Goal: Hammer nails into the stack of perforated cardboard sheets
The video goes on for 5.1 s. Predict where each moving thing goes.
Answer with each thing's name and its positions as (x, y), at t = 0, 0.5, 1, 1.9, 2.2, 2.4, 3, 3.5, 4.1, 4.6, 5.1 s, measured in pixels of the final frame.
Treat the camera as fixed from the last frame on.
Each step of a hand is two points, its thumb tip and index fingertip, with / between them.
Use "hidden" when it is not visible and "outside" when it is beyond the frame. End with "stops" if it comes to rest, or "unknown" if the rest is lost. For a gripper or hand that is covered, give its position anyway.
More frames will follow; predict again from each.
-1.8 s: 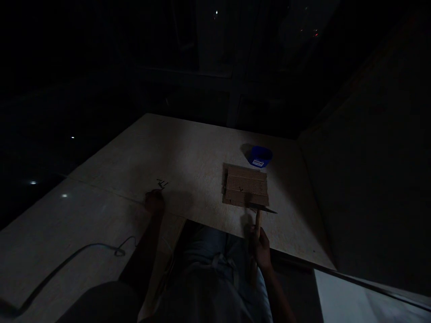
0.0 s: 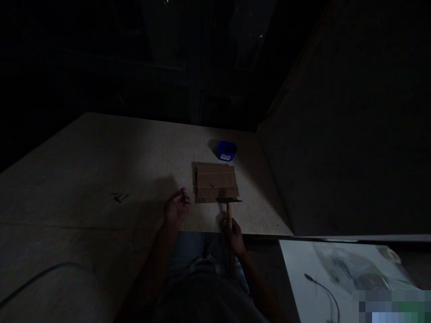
wooden-handled hammer: (230, 221) (227, 221) (233, 191) (230, 186) (230, 186) (229, 187) (230, 187) (230, 186) (227, 200) (221, 200) (224, 198)
small dark nail: (185, 191) (203, 185) (208, 184) stops
left hand: (184, 194)/(183, 191) (203, 190)/(202, 184) (206, 189)/(205, 184) (206, 180)/(203, 182) (210, 187)/(209, 186) stops
right hand: (225, 223)/(224, 225) (224, 223)/(221, 224) (228, 190)/(228, 193) (226, 183)/(226, 187) (226, 184)/(227, 187) (226, 184)/(226, 187) (226, 183)/(227, 187) (225, 183)/(226, 187) (223, 204)/(221, 203) (217, 203)/(215, 203) (221, 201)/(219, 200)

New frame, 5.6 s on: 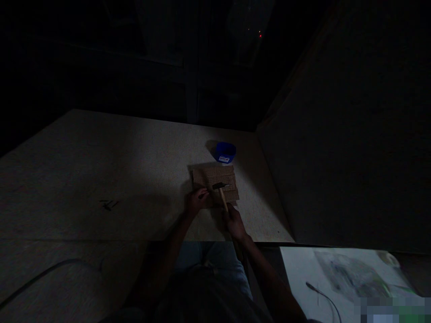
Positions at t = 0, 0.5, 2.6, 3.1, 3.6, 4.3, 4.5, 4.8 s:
wooden-handled hammer: (225, 205) (223, 207) (244, 222) (243, 222) (245, 222) (239, 213) (233, 205) (231, 205)
left hand: (207, 193)/(207, 190) (207, 193)/(207, 190) (102, 218)/(106, 213) unknown
right hand: (223, 209)/(219, 207) (221, 212)/(217, 208) (240, 226)/(240, 224) (240, 224)/(240, 226) (241, 222)/(239, 224) (234, 214)/(233, 214) (229, 204)/(228, 206) (227, 203)/(225, 207)

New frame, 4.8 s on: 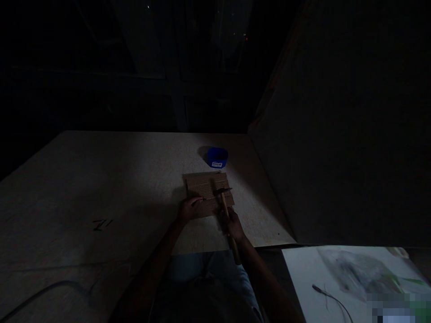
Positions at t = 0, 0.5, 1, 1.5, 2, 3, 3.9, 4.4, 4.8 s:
wooden-handled hammer: (227, 213) (228, 212) (221, 215) (212, 215) (213, 214) (229, 222) (235, 230) stops
left hand: (200, 201)/(203, 200) (201, 201)/(201, 195) (201, 202)/(201, 198) (200, 204)/(201, 199) (200, 204)/(201, 199) (200, 203)/(200, 197) (98, 235)/(99, 232) (95, 234)/(96, 236) (93, 237)/(97, 235)
right hand: (222, 211)/(221, 215) (223, 210)/(223, 214) (218, 221)/(216, 220) (212, 221)/(208, 220) (211, 221)/(207, 218) (224, 227)/(225, 226) (229, 235)/(230, 231) stops

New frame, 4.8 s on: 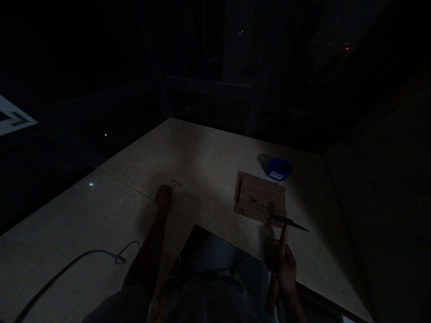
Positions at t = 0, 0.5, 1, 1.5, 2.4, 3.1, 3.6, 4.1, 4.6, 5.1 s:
wooden-handled hammer: (283, 245) (283, 244) (281, 242) (282, 243) (279, 238) (278, 237) (266, 224) (260, 221) (258, 217) (277, 230)
small dark nail: hidden hidden (196, 185) (247, 194) (252, 198) stops
left hand: (170, 188)/(171, 188) (170, 187)/(172, 188) (190, 180)/(191, 181) (246, 195)/(244, 194) (248, 198)/(251, 198) (249, 201)/(251, 199) (247, 201)/(250, 199) (245, 202)/(248, 200) (245, 202)/(248, 199) (250, 202)/(252, 196)
right hand: (276, 245)/(274, 243) (277, 243)/(274, 243) (276, 241)/(274, 242) (278, 241)/(274, 241) (275, 237)/(271, 239) (273, 234)/(271, 239) (260, 226)/(258, 226) (255, 222)/(252, 220) (255, 221)/(252, 220) (272, 231)/(270, 234)

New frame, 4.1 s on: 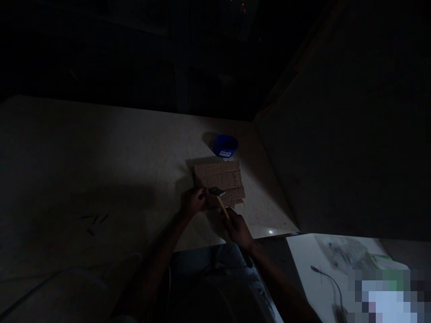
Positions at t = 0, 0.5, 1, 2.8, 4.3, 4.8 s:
wooden-handled hammer: (226, 213) (222, 209) (242, 214) (247, 215) (259, 191) (263, 192)
stack of perforated cardboard sheets: (219, 184) (219, 184) (219, 184) (219, 184) (226, 185) (229, 185)
right hand: (222, 217)/(218, 215) (221, 215)/(217, 214) (238, 218)/(237, 219) (243, 219)/(240, 216) (254, 190)/(252, 190) (260, 187)/(258, 189)

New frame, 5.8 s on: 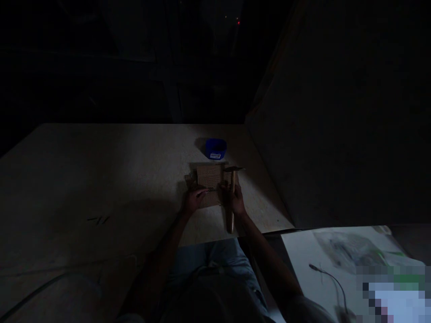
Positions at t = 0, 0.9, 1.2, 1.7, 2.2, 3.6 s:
wooden-handled hammer: (232, 190) (232, 191) (226, 201) (217, 208) (224, 209) (230, 188)
right hand: (228, 188)/(226, 188) (227, 192)/(225, 193) (222, 204)/(221, 206) (216, 213)/(213, 211) (221, 211)/(219, 211) (225, 185)/(224, 188)

